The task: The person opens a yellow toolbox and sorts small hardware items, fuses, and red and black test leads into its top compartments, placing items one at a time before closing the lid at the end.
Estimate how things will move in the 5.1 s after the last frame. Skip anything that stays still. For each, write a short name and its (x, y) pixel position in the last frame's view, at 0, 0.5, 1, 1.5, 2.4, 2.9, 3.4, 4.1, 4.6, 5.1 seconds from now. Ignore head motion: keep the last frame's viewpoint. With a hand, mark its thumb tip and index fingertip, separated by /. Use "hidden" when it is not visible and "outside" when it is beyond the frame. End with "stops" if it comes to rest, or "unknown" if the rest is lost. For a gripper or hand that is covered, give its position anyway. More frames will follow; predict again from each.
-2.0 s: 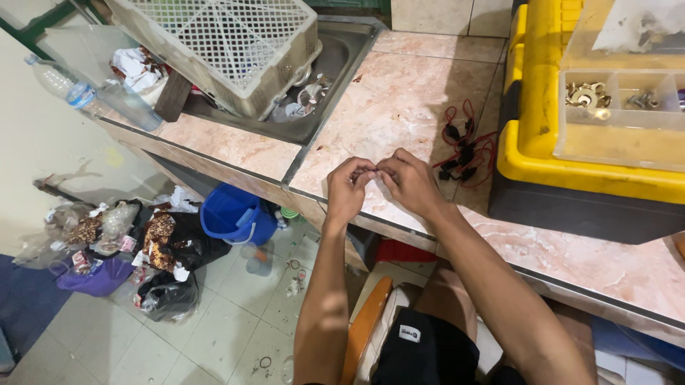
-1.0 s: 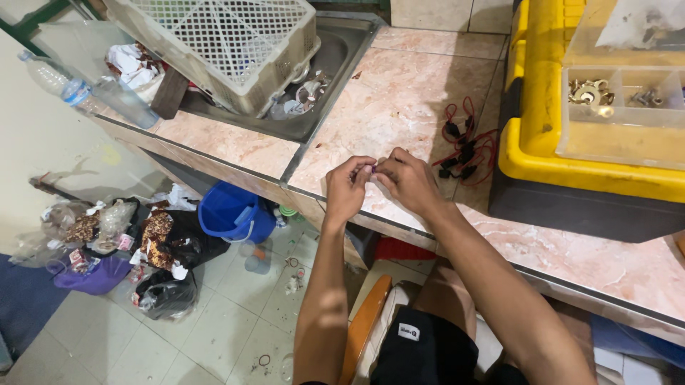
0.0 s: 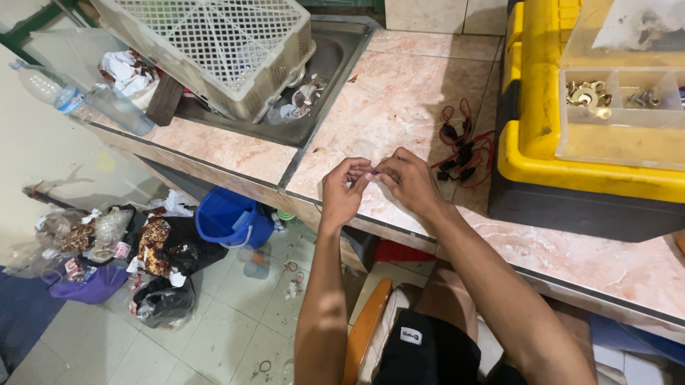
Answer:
small purple fuse: (375, 171) (375, 172) (373, 172) (399, 193) (547, 226) outside outside outside hidden hidden
left hand: (370, 174)/(369, 163) (375, 177)/(371, 166) (373, 175)/(370, 167) (395, 197)/(395, 192) (545, 239)/(532, 217) outside outside outside (377, 140)/(373, 138) (355, 156)/(360, 144)
right hand: (377, 177)/(378, 169) (378, 179)/(378, 170) (378, 180)/(377, 171) (405, 202)/(404, 192) (564, 255)/(569, 230) outside outside outside (474, 243)/(472, 232) (373, 170)/(373, 160)

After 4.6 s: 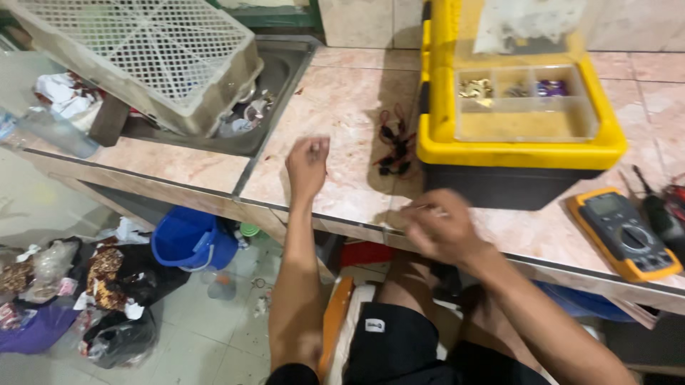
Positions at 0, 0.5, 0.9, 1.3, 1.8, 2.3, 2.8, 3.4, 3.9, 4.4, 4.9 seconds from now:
small purple fuse: (328, 169) (329, 166) (334, 153) (337, 154) (337, 158) (337, 155) (337, 152) (338, 153) (338, 154) (336, 154) (335, 160)
left hand: (328, 140)/(324, 139) (311, 158)/(315, 147) (330, 151)/(332, 144) (334, 157)/(336, 151) (336, 159)/(338, 154) (336, 158)/(337, 152) (336, 156)/(337, 148) (335, 157)/(337, 151) (337, 157)/(336, 151) (335, 156)/(334, 152) (334, 166)/(331, 160)
right hand: (413, 221)/(410, 211) (328, 169)/(327, 160) (337, 157)/(338, 151) (336, 162)/(341, 154) (339, 162)/(343, 156) (339, 162)/(341, 155) (341, 159)/(340, 151) (342, 156)/(341, 151) (343, 155)/(344, 154) (342, 159)/(342, 150) (339, 166)/(335, 159)

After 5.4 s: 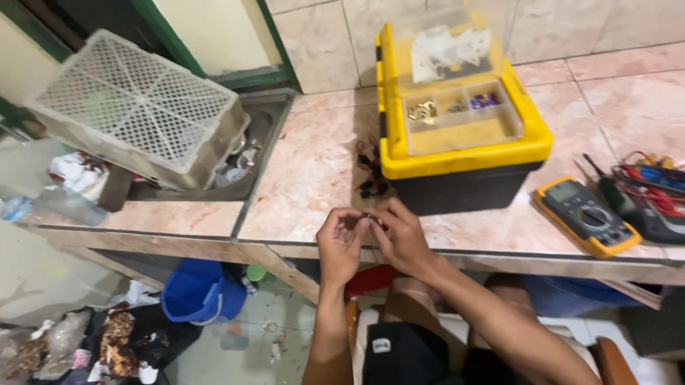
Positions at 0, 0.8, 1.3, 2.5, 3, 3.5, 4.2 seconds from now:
yellow and black toolbox: (460, 133) (460, 133) (460, 133) (493, 136) (485, 133) stops
small purple fuse: (368, 216) (484, 100) hidden hidden hidden hidden hidden
left hand: (366, 220)/(362, 215) (464, 81)/(468, 72) (437, 92)/(436, 87) (435, 111)/(429, 100) (431, 97)/(432, 90) (462, 97)/(472, 88) (437, 113)/(433, 93)
right hand: (371, 224)/(367, 211) (493, 97)/(488, 91) (500, 106)/(479, 91) (549, 104)/(529, 94) (544, 101)/(520, 96) (540, 101)/(522, 95) (531, 145)/(536, 133)

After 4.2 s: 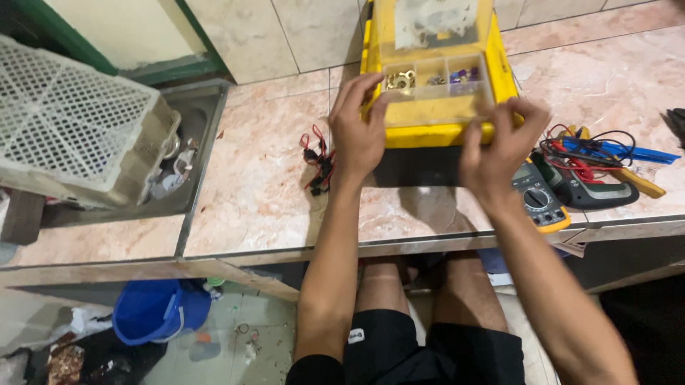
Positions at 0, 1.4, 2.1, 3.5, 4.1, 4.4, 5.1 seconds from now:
black fuse holder with red wire: hidden (294, 165) (322, 185) (321, 181) (313, 179) (331, 181) (436, 100)
left hand: (385, 97)/(379, 76) (288, 175)/(287, 177) (322, 183)/(314, 173) (313, 187)/(314, 170) (305, 180)/(309, 178) (325, 180)/(330, 173) (421, 104)/(420, 97)
right hand: (478, 122)/(481, 111) (343, 212)/(355, 204) (341, 192)/(334, 165) (334, 178)/(323, 162) (331, 183)/(325, 172) (353, 184)/(344, 169) (463, 102)/(462, 94)

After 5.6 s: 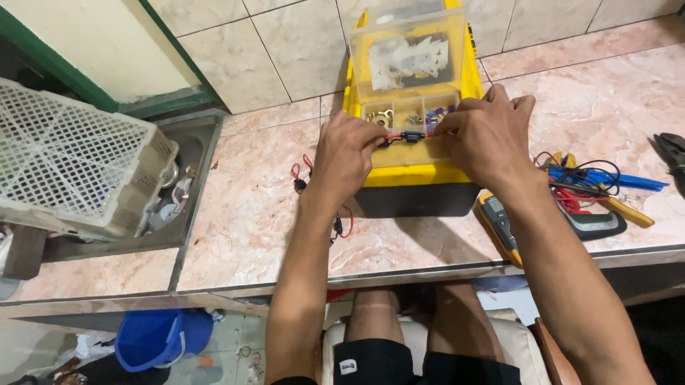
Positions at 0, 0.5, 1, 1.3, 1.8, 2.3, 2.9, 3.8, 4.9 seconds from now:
black fuse holder with red wire: (338, 226) (338, 226) (338, 226) (338, 226) (347, 219) (347, 217) (346, 225) (360, 221) (442, 241)
black fuse holder with red wire: hidden hidden hidden hidden (310, 214) (294, 217) (298, 214) stops
left hand: (378, 139)/(384, 133) (373, 140)/(376, 131) (349, 139)/(345, 134) (312, 187)/(310, 188) (315, 211)/(312, 213) (299, 208)/(291, 202) (326, 218)/(327, 220) (331, 221)/(331, 225) (446, 232)/(456, 228)
right hand: (439, 140)/(438, 133) (444, 132)/(435, 132) (412, 146)/(413, 135) (339, 228)/(342, 220) (336, 230)/(340, 217) (344, 228)/(344, 216) (349, 231)/(352, 208) (368, 233)/(352, 220) (459, 255)/(463, 230)

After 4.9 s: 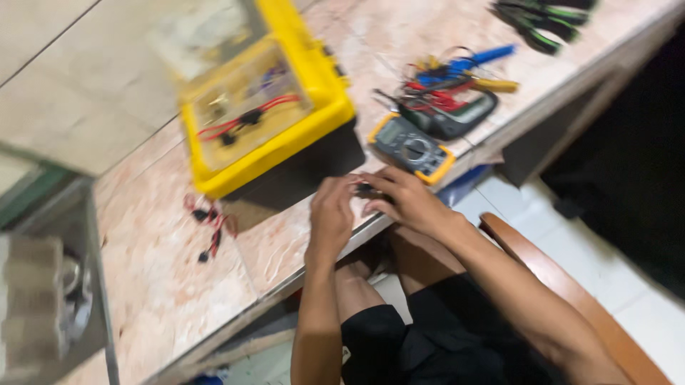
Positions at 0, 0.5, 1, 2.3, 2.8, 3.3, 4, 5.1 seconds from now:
black fuse holder with red wire: (365, 190) (364, 191) (345, 203) (235, 109) (233, 112) (239, 113) (240, 111) (231, 121)
left hand: (348, 185)/(356, 177) (354, 193)/(357, 184) (321, 218)/(322, 201) (210, 141)/(224, 123) (213, 141)/(190, 114) (235, 139)/(227, 127) (218, 149)/(215, 120) (207, 125)/(177, 113)
right hand: (372, 201)/(364, 176) (369, 200)/(364, 186) (362, 208)/(347, 193) (285, 106)/(277, 86) (282, 102)/(271, 82) (291, 95)/(234, 68) (303, 99)/(259, 92) (271, 103)/(251, 96)

